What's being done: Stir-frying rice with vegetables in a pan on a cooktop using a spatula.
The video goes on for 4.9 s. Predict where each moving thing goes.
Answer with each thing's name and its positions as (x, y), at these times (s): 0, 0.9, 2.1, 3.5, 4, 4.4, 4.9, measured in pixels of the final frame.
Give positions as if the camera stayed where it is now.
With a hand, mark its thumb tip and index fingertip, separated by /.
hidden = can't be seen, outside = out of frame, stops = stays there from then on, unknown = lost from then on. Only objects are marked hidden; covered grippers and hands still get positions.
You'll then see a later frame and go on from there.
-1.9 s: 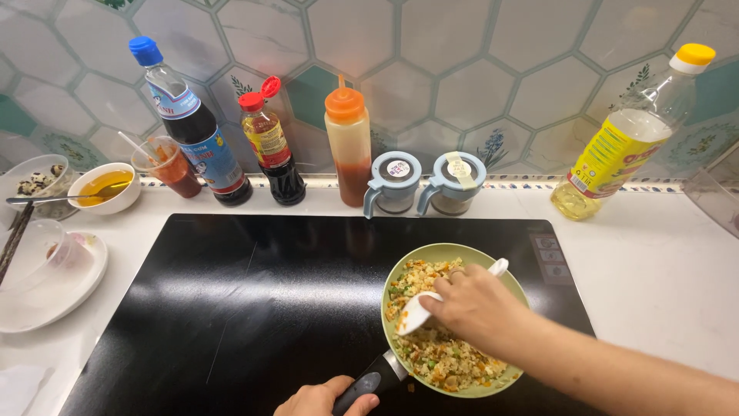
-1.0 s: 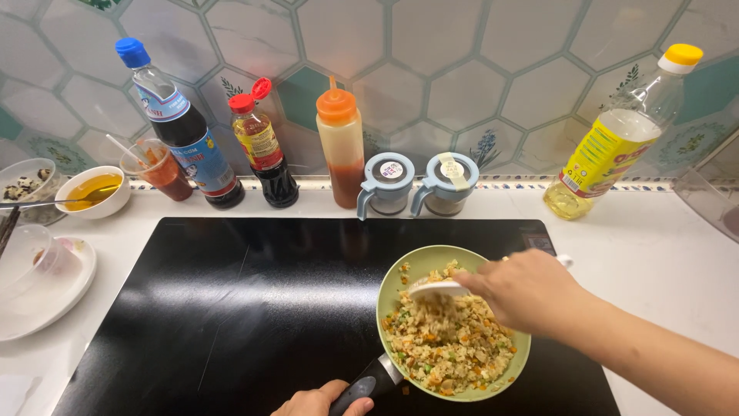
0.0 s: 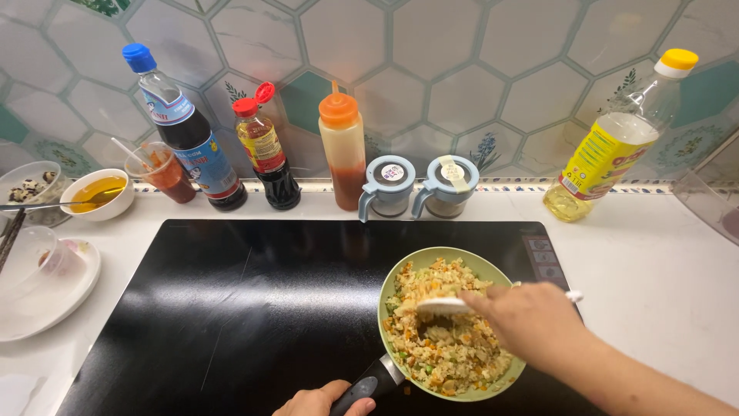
white plastic rice spatula: (460, 305) (486, 266) (470, 311) (494, 348) (478, 329) (471, 342) (481, 324)
right hand: (497, 313)/(458, 292) (507, 287)/(497, 264) (501, 325)/(474, 301) (524, 348)/(509, 348) (514, 343)/(479, 321) (508, 350)/(478, 332) (520, 331)/(484, 314)

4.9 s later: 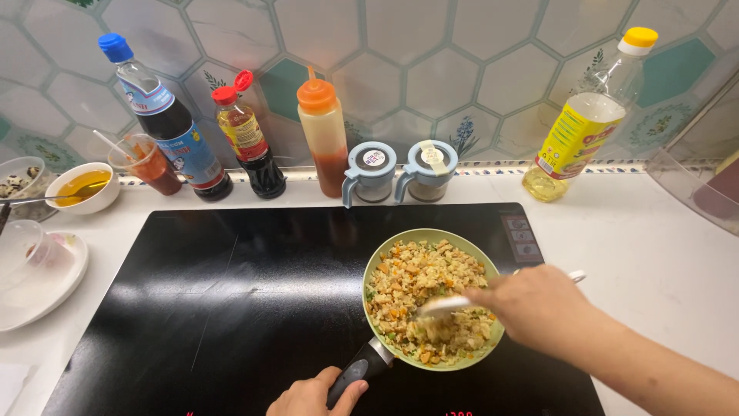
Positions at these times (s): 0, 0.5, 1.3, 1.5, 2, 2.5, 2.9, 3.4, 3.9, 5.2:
white plastic rice spatula: (461, 302) (457, 288) (458, 267) (483, 269) (491, 262) (462, 274) (465, 265) (469, 239) (459, 283) (451, 309)
left hand: (361, 386)/(342, 384) (360, 385)/(338, 387) (362, 386)/(342, 361) (414, 413)/(401, 395) outside (356, 390)/(337, 380) (357, 389)/(341, 382) (357, 388)/(344, 383) (356, 387)/(342, 381) (360, 392)/(345, 386)
right hand: (497, 306)/(463, 292) (486, 295)/(460, 276) (499, 281)/(459, 255) (528, 283)/(487, 245) (524, 273)/(522, 258) (488, 291)/(482, 276) (493, 277)/(485, 263) (501, 247)/(483, 235) (481, 294)/(475, 279) (491, 316)/(460, 299)

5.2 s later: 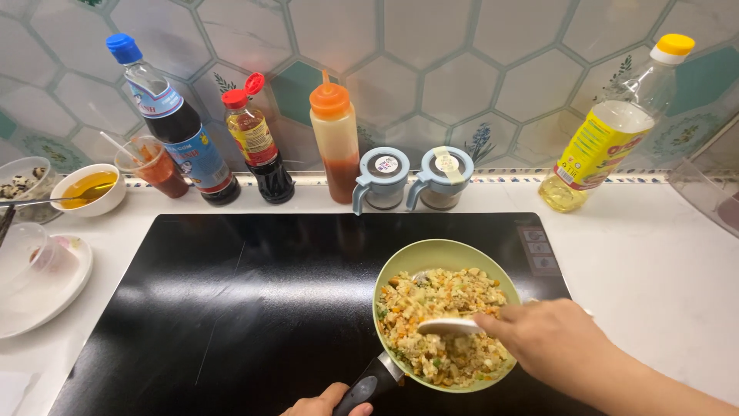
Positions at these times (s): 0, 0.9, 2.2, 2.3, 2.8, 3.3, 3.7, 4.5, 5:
white plastic rice spatula: (464, 326) (453, 302) (440, 289) (449, 254) (462, 278) (477, 270) (473, 305) (474, 335) (466, 363)
right hand: (507, 335)/(474, 316) (486, 312)/(461, 295) (468, 284)/(452, 282) (476, 257)/(459, 249) (494, 294)/(471, 276) (517, 288)/(489, 262) (523, 322)/(494, 302) (513, 341)/(499, 336) (503, 365)/(474, 352)

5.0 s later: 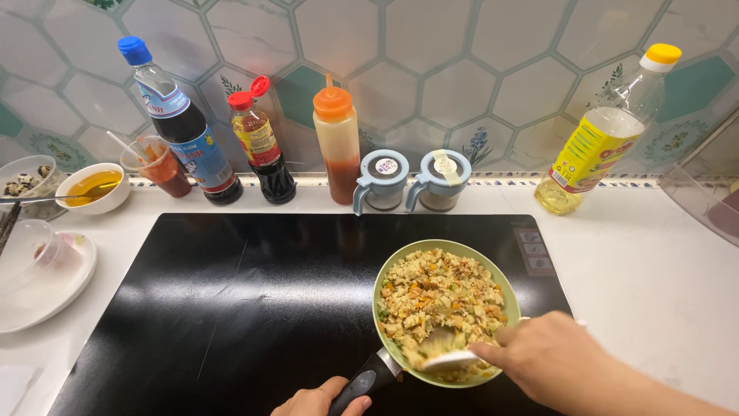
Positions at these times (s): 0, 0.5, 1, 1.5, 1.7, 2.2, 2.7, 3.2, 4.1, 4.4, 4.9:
white plastic rice spatula: (464, 358) (481, 326) (473, 321) (459, 266) (450, 290) (456, 274) (431, 276) (461, 253) (475, 289) (455, 288) (471, 332)
right hand: (500, 359)/(472, 348) (518, 317)/(488, 312) (513, 326)/(479, 309) (494, 272)/(467, 254) (484, 298)/(464, 285) (483, 279)/(464, 267) (472, 274)/(434, 267) (483, 260)/(476, 251) (501, 303)/(496, 290) (484, 305)/(460, 278) (507, 338)/(478, 319)

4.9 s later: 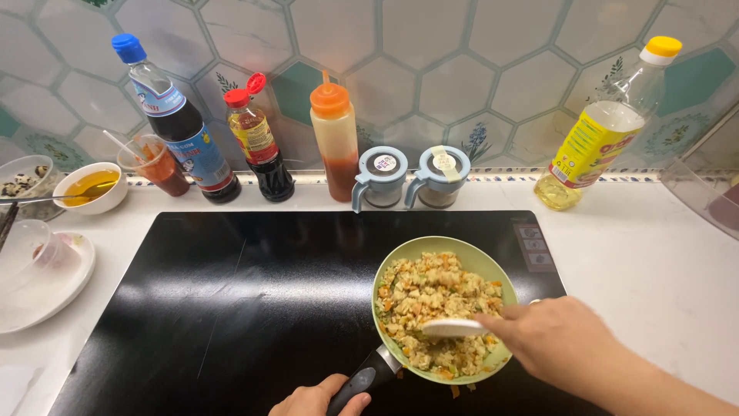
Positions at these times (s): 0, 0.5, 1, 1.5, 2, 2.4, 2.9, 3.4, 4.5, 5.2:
white plastic rice spatula: (469, 328) (466, 305) (440, 309) (433, 283) (453, 302) (448, 324) (453, 302) (430, 279) (477, 263) (465, 273)
right hand: (506, 334)/(477, 315) (505, 316)/(473, 293) (481, 313)/(441, 301) (475, 281)/(439, 273) (497, 315)/(461, 292) (488, 337)/(458, 315) (495, 315)/(466, 290) (472, 295)/(434, 269) (504, 278)/(501, 270) (501, 296)/(481, 274)

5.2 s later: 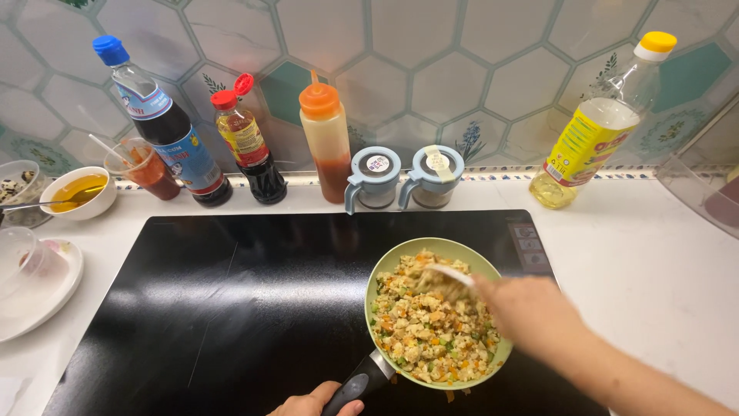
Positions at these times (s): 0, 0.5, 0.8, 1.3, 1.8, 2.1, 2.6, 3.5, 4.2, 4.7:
white plastic rice spatula: (462, 277) (474, 281) (483, 301) (471, 286) (468, 303) (471, 307) (474, 306) (467, 352) (433, 335) (438, 321)
left hand: (358, 406)/(346, 398) (357, 406)/(347, 398) (357, 405)/(346, 395) (355, 405)/(344, 396) (357, 407)/(342, 394) (363, 413)/(349, 373) outside (358, 410)/(333, 408) (356, 407)/(336, 403) (353, 410)/(334, 410)
right hand: (499, 300)/(478, 278) (511, 302)/(492, 276) (506, 306)/(504, 311) (502, 302)/(488, 281) (503, 318)/(475, 293) (503, 323)/(486, 306) (507, 319)/(483, 295) (500, 360)/(487, 350) (472, 347)/(447, 326) (470, 327)/(454, 319)

